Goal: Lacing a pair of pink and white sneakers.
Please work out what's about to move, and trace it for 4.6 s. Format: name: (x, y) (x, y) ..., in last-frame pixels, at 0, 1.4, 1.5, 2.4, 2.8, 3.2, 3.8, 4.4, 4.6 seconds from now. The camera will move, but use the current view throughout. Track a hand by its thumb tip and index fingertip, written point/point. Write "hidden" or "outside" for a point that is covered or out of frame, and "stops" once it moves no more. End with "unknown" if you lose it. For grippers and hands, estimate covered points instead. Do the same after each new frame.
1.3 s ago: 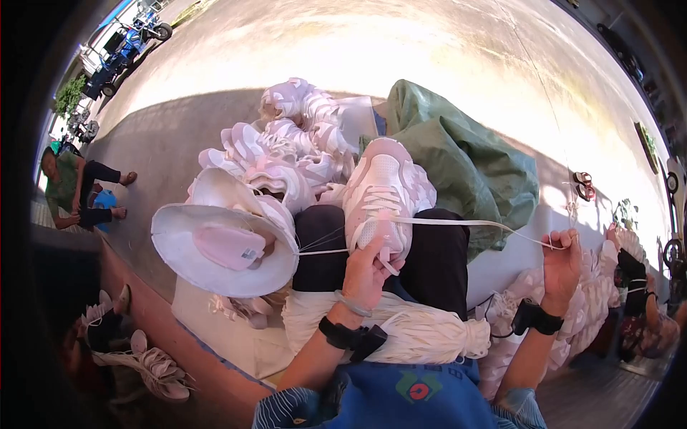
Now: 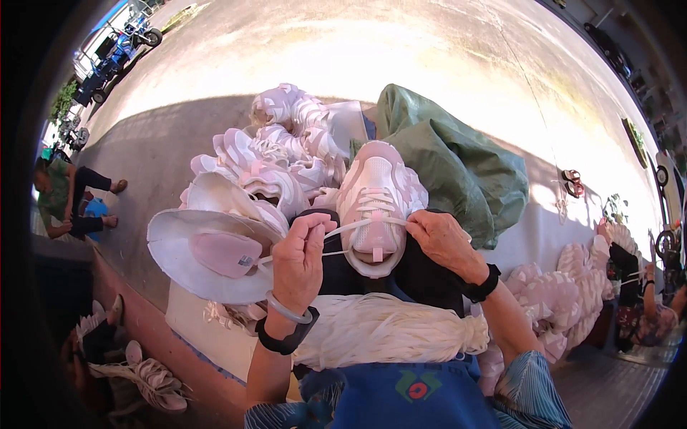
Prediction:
left hand: (320, 225)/(326, 218) (346, 222)/(343, 219) (346, 222)/(344, 216) (350, 228)/(346, 226) (343, 222)/(343, 216) (343, 217)/(340, 210) (349, 212)/(345, 206) (350, 216)/(344, 210) (351, 238)/(345, 216)
right hand: (410, 224)/(411, 218) (412, 232)/(406, 232) (413, 226)/(407, 222) (410, 225)/(407, 222) (402, 223)/(402, 220) (401, 219)/(405, 219) (400, 219)/(404, 220) (393, 239)/(406, 227) (393, 241)/(406, 228)

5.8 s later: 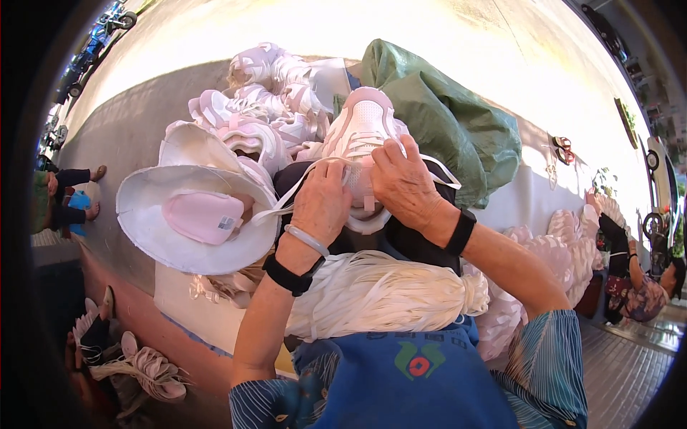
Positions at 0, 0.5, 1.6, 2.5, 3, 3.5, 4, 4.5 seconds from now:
flat white shoelace: (363, 159) (360, 158) (358, 155) (367, 165) (379, 163) (382, 175) (402, 161) (367, 173)
left hand: (339, 188)/(340, 165) (342, 185)/(341, 167) (343, 181)/(339, 166) (387, 197)/(406, 212) (350, 217)/(363, 226) (295, 220)/(308, 234) (190, 215)/(220, 216) (346, 161)/(324, 168)
right hand: (378, 184)/(381, 167) (384, 179)/(386, 161) (355, 175)/(358, 172) (410, 332)/(415, 331) (420, 271)/(425, 266) (495, 204)/(504, 228) (510, 174)/(519, 198) (424, 213)/(439, 221)

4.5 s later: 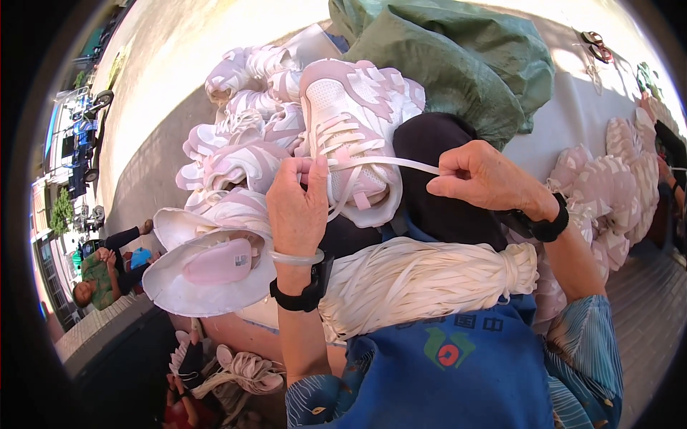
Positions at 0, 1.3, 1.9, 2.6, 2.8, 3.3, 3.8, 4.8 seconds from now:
left hand: (323, 158)/(310, 170) (293, 172)/(297, 169) (323, 237)/(323, 223) (310, 213)/(309, 209) (309, 211)/(306, 209) (306, 204)/(303, 199) (314, 203)/(311, 198) (318, 182)/(317, 179)
right hand: (435, 187)/(459, 190) (435, 177)/(458, 187) (436, 213)/(440, 204) (414, 154)/(415, 154) (415, 179)/(421, 177) (421, 138)/(429, 142) (403, 168)/(402, 162) (407, 150)/(411, 147)

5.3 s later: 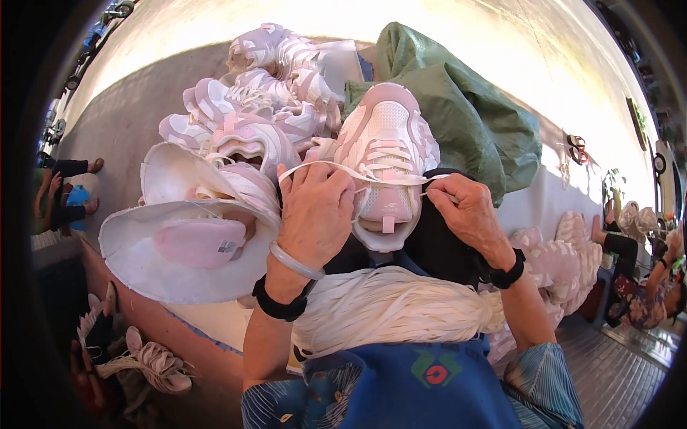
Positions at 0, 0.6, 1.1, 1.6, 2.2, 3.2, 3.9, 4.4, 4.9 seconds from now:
left hand: (347, 192)/(346, 189) (335, 188)/(333, 186) (348, 196)/(343, 189) (344, 208)/(340, 188) (339, 207)/(350, 193) (354, 203)/(362, 196) (345, 193)/(340, 188) (350, 203)/(359, 193) (363, 199)/(372, 194)
right hand: (433, 193)/(434, 191) (430, 197)/(431, 197) (430, 197)/(431, 199) (420, 200)/(423, 200) (412, 201)/(417, 201) (403, 203)/(408, 204) (405, 219)/(421, 200) (411, 206)/(414, 193) (401, 210)/(403, 195)

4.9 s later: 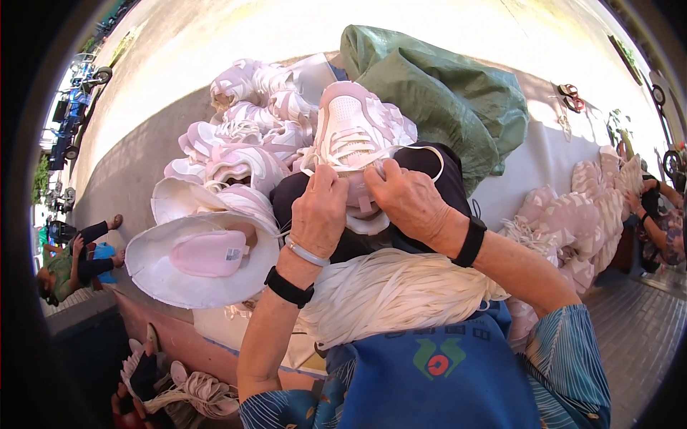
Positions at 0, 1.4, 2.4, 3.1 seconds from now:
left hand: (340, 190)/(346, 183) (342, 185)/(342, 179) (313, 185)/(303, 165) (332, 213)/(324, 199)
right hand: (380, 192)/(377, 178) (382, 229)/(381, 224) (396, 202)/(388, 178) (390, 216)/(374, 206)

